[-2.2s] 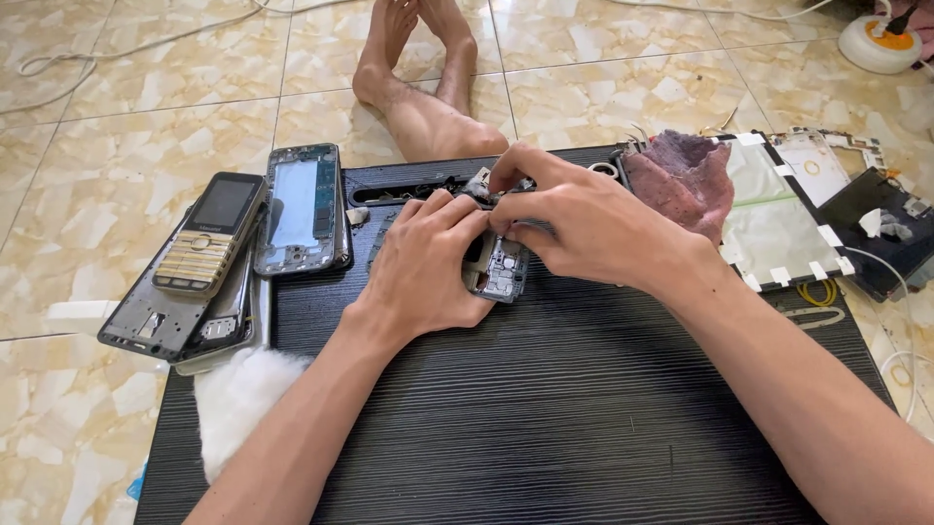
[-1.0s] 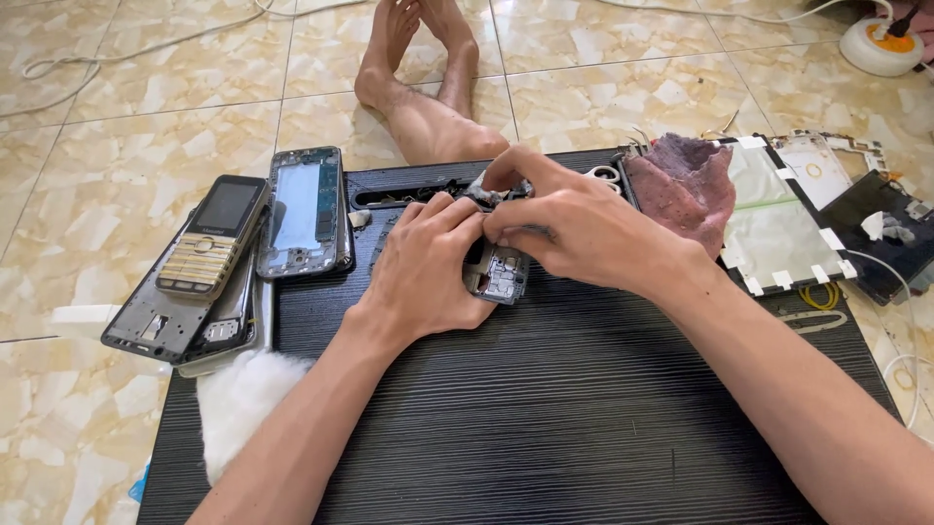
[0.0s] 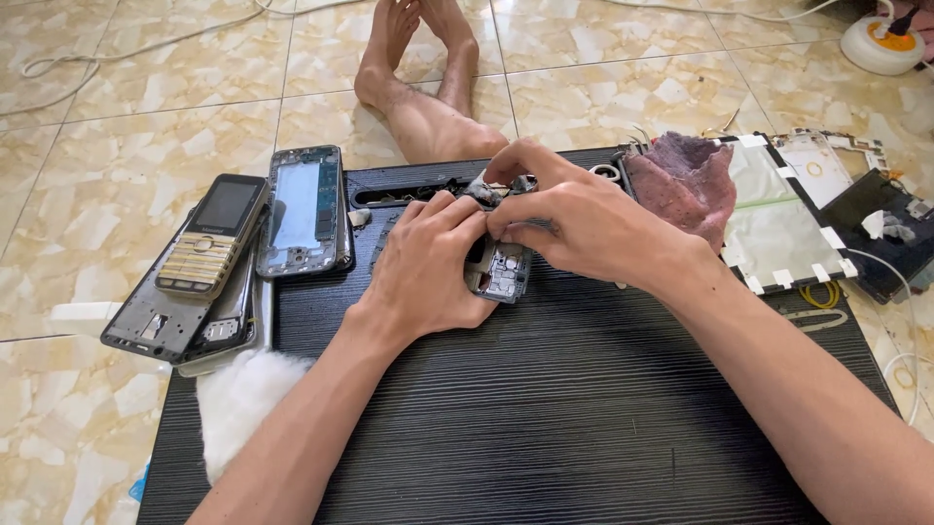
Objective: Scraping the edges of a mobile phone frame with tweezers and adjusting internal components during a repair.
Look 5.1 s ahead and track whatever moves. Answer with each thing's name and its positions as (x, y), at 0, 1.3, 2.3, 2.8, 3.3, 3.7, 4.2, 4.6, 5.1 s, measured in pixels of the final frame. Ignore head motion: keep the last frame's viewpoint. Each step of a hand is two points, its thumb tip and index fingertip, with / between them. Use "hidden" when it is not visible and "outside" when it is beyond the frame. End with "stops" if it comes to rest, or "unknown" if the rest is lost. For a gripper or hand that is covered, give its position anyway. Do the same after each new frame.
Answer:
left hand: (491, 291)/(488, 242) (514, 271)/(484, 203) (538, 274)/(474, 212) stops
right hand: (501, 233)/(504, 240) (522, 211)/(511, 202) (497, 205)/(515, 195) (496, 202)/(515, 193) (503, 209)/(523, 197) (504, 205)/(527, 196) (495, 214)/(523, 202) (499, 221)/(503, 213) (499, 220)/(499, 213)

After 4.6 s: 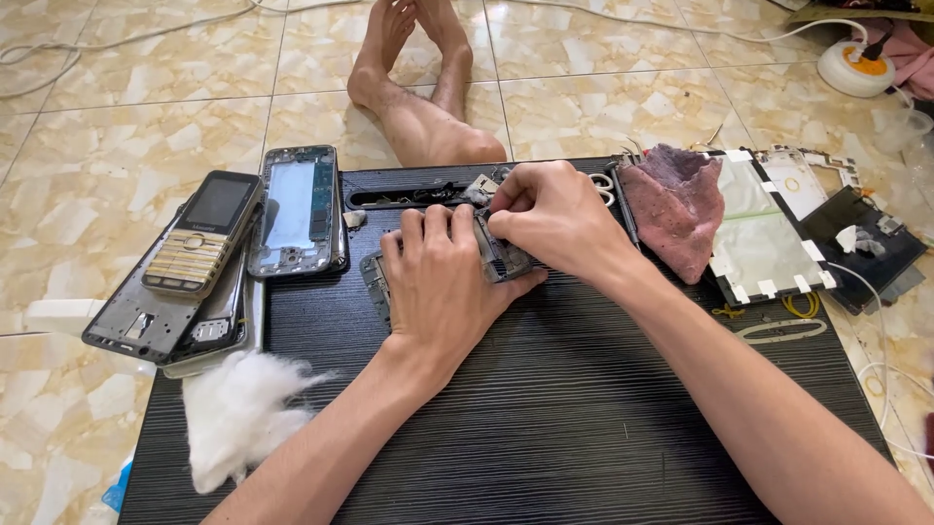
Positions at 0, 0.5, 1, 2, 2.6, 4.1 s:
right hand: (494, 227)/(498, 218) (494, 226)/(493, 219) (507, 201)/(489, 203) (507, 198)/(505, 192) (513, 201)/(501, 203) (494, 227)/(490, 196)

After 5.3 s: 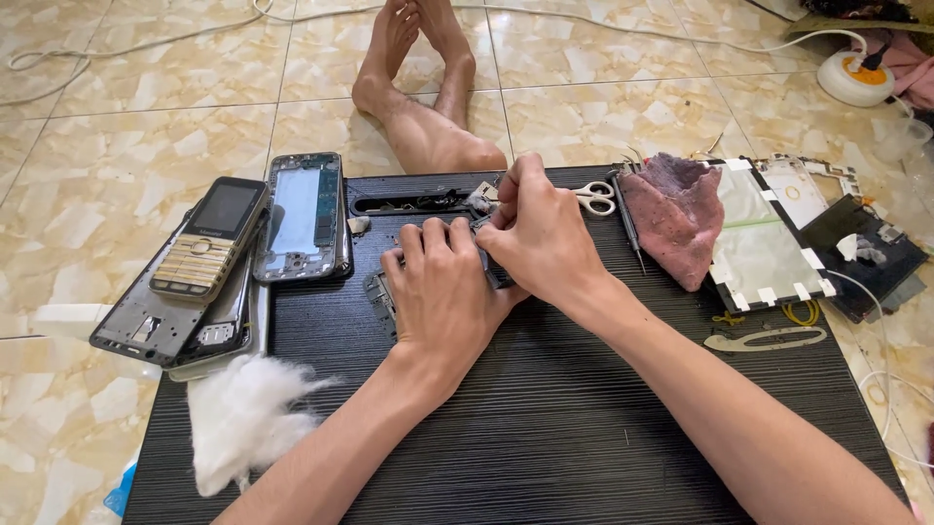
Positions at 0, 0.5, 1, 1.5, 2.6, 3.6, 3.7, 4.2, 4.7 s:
gray phone inner frame: (442, 273) (444, 271) (446, 270) (447, 269) (446, 258) (453, 235) (454, 234) (452, 230) (461, 238)
left hand: (525, 280)/(466, 234) (532, 287)/(464, 236) (536, 287)/(465, 235) (537, 284)/(467, 234) (538, 269)/(460, 213) (530, 264)/(469, 185) (528, 260)/(471, 180) (510, 240)/(472, 180) (529, 263)/(482, 190)
right hand: (496, 234)/(505, 202) (497, 229)/(505, 196) (492, 226)/(504, 192) (495, 226)/(505, 194) (561, 208)/(568, 188) (522, 246)/(521, 227) (524, 248)/(520, 227) (520, 244)/(518, 229) (528, 254)/(519, 223)

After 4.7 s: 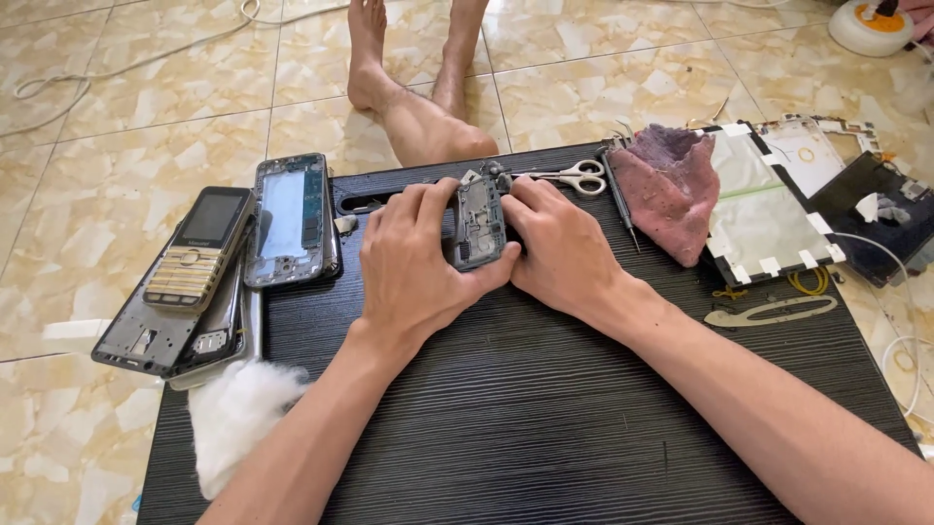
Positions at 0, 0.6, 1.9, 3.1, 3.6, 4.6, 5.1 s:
gray phone inner frame: (438, 232) (430, 233) (431, 250) stops
left hand: (510, 251)/(454, 182) (511, 249)/(436, 182) (517, 274)/(446, 204) (504, 269)/(458, 226) (502, 271)/(457, 224) (515, 277)/(456, 214) (512, 277)/(459, 214)
right hand: (510, 243)/(498, 212) (521, 242)/(504, 218) (504, 208)/(494, 192) (508, 218)/(493, 216) (504, 214)/(496, 216) (496, 203)/(487, 209) (495, 204)/(481, 208)

